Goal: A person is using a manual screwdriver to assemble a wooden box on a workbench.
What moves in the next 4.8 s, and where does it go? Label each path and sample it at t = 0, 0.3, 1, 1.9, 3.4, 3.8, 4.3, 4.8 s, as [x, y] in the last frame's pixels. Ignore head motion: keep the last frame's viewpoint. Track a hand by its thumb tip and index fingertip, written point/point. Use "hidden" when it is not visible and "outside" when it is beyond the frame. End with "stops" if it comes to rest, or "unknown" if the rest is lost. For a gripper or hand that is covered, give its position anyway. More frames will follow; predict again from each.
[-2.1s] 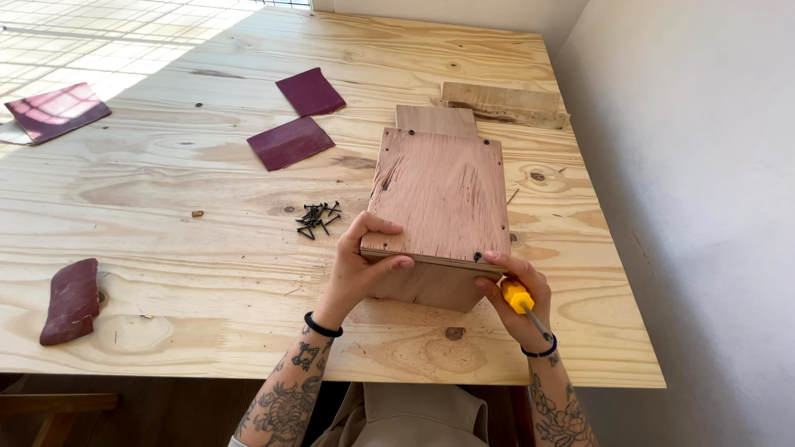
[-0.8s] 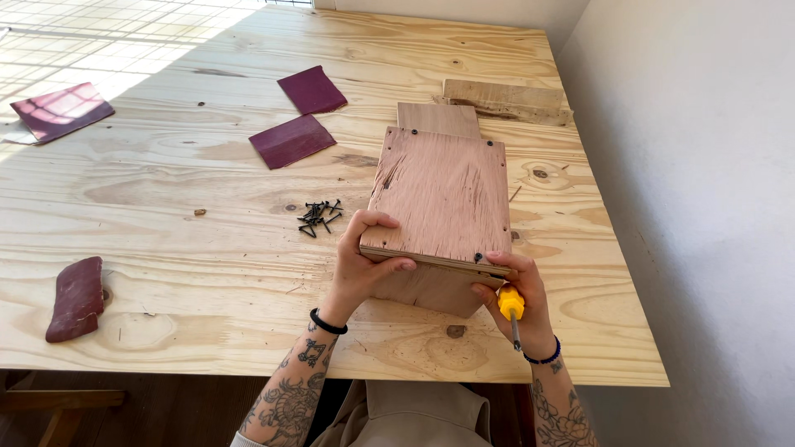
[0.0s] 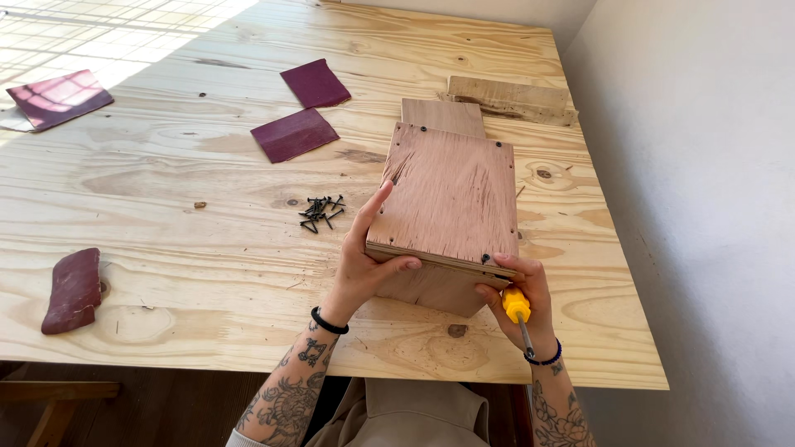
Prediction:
partly assembled plywood box: [443, 214] [444, 213] [444, 214] [442, 215] [463, 223] stops
yellow-handled screwdriver: [519, 315] [520, 312] [516, 315] [515, 314] [493, 334] [497, 320] [520, 302] [498, 313]
left hand: [422, 264]/[383, 183] [419, 261]/[386, 185] [416, 258]/[388, 187] [395, 238]/[393, 221] [392, 197]/[395, 214] [401, 186]/[406, 201] [407, 181]/[410, 197] [364, 163]/[409, 178]
right hand: [485, 291]/[504, 260] [485, 290]/[504, 259] [486, 290]/[505, 261] [482, 290]/[501, 261] [452, 309]/[467, 290] [452, 301]/[469, 278] [459, 294]/[473, 274] [446, 293]/[459, 271]

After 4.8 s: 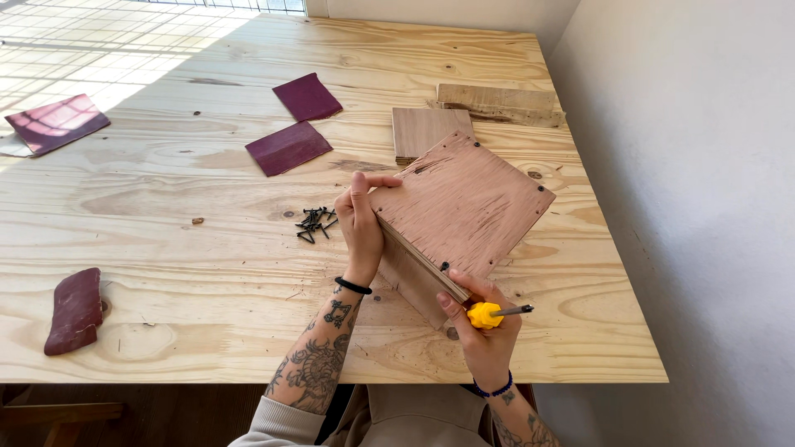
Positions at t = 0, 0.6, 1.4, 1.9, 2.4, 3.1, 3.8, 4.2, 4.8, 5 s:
yellow-handled screwdriver: [492, 314] [583, 297] [495, 188] [503, 191] [481, 206] [512, 240] [473, 197] [488, 238] [479, 209] [495, 219]
left hand: [354, 174]/[400, 186] [375, 195]/[400, 192] [381, 203]/[401, 192] stops
right hand: [440, 297]/[452, 275] [580, 332]/[591, 285] [554, 85]/[499, 148] [550, 117]/[518, 178] [541, 138]/[474, 134] [592, 182]/[565, 206] [484, 82]/[479, 132] [616, 180]/[590, 223] [531, 92]/[515, 153] [611, 146]/[514, 183]

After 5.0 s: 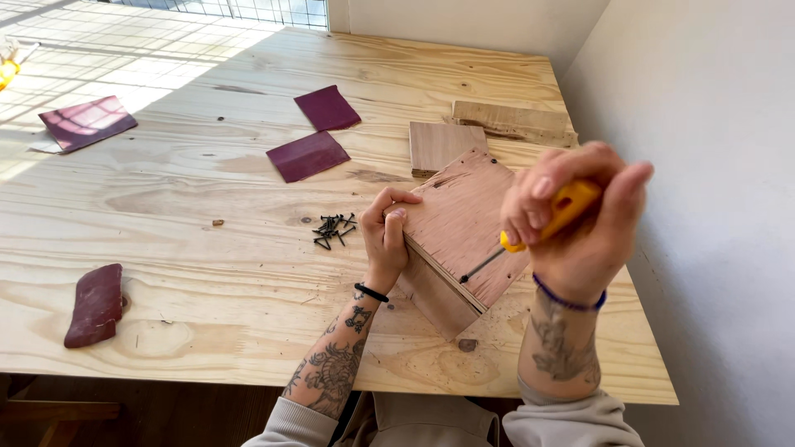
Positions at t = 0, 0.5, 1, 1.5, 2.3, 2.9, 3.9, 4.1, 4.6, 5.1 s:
yellow-handled screwdriver: [525, 232] [488, 217] [499, 222] [509, 225] [513, 239] [489, 218] [481, 229] [482, 235] [503, 232] [493, 231]
right hand: [641, 169]/[544, 200] [531, 125]/[524, 164] [518, 122]/[521, 171] [557, 233]/[544, 231] [540, 162]/[522, 206] [514, 117]/[519, 164] [533, 161]/[506, 202] [503, 163]/[496, 204] [556, 163]/[522, 203] [546, 185]/[524, 219]

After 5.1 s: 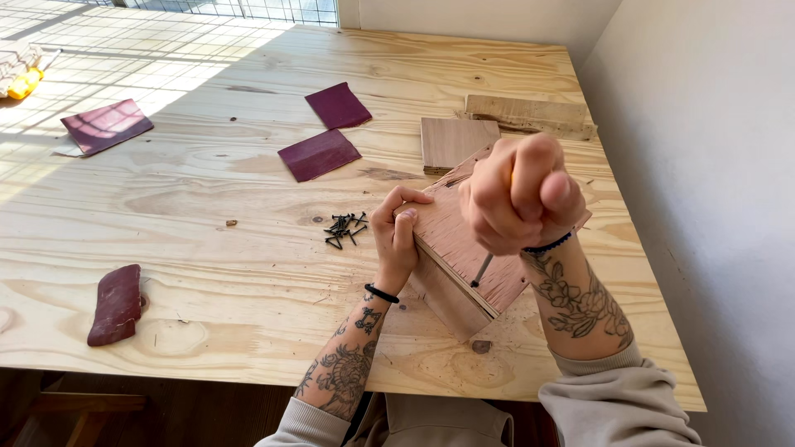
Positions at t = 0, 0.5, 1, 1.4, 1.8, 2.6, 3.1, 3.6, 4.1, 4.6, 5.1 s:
yellow-handled screwdriver: [502, 235] [531, 241] [527, 238] [533, 226] [533, 240] [508, 222] [520, 235] [562, 239] [541, 242] [552, 254] [538, 239]
right hand: [559, 187]/[536, 222] [595, 168]/[556, 198] [603, 229]/[572, 247] [585, 134]/[553, 168] [579, 258]/[566, 256] [500, 230]/[505, 234] [495, 190]/[503, 216] [608, 244]/[607, 264] [578, 160]/[553, 201] [617, 238]/[608, 243] [574, 145]/[572, 193]

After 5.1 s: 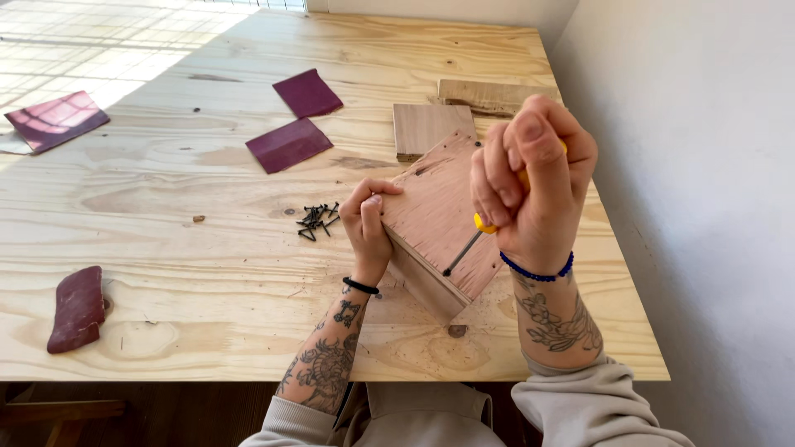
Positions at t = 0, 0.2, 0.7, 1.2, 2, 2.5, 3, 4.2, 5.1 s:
yellow-handled screwdriver: [491, 217] [497, 208] [495, 199] [501, 245] [487, 237] [485, 216] [590, 221] [546, 331] [531, 347]
left hand: [376, 199]/[400, 197] [377, 199]/[401, 197] [380, 196]/[403, 191] [381, 196]/[404, 190] [381, 194]/[404, 187] [369, 196]/[387, 168] [421, 237]/[421, 190] [466, 299]/[465, 246] [414, 264]/[413, 231]
right hand: [519, 121]/[523, 170] [578, 126]/[515, 157] [543, 155]/[522, 143] [561, 249]/[554, 225] [536, 193]/[495, 215] [512, 163]/[486, 180] [605, 227]/[627, 189] [561, 346]/[575, 336] [526, 355]/[544, 349]

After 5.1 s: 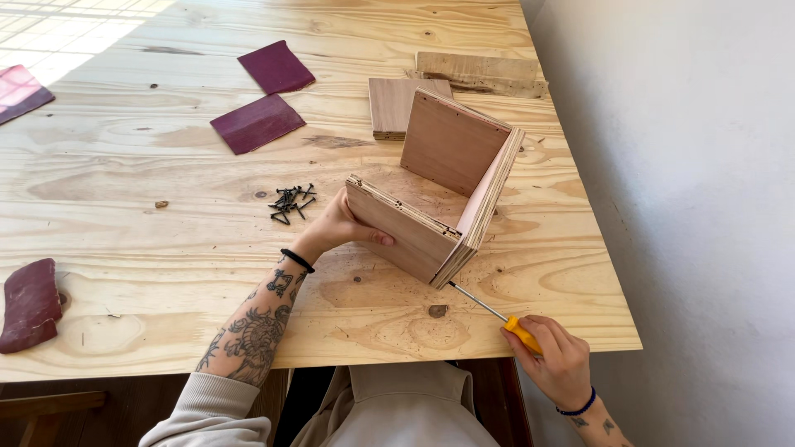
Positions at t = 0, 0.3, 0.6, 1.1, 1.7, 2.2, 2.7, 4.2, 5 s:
right hand: [504, 331]/[522, 325] [505, 332]/[525, 326] [507, 331]/[524, 335] [519, 320]/[529, 309] [512, 321]/[518, 339] [510, 324]/[525, 313] [512, 329]/[525, 327] [509, 320]/[527, 313] [508, 320]/[527, 313]

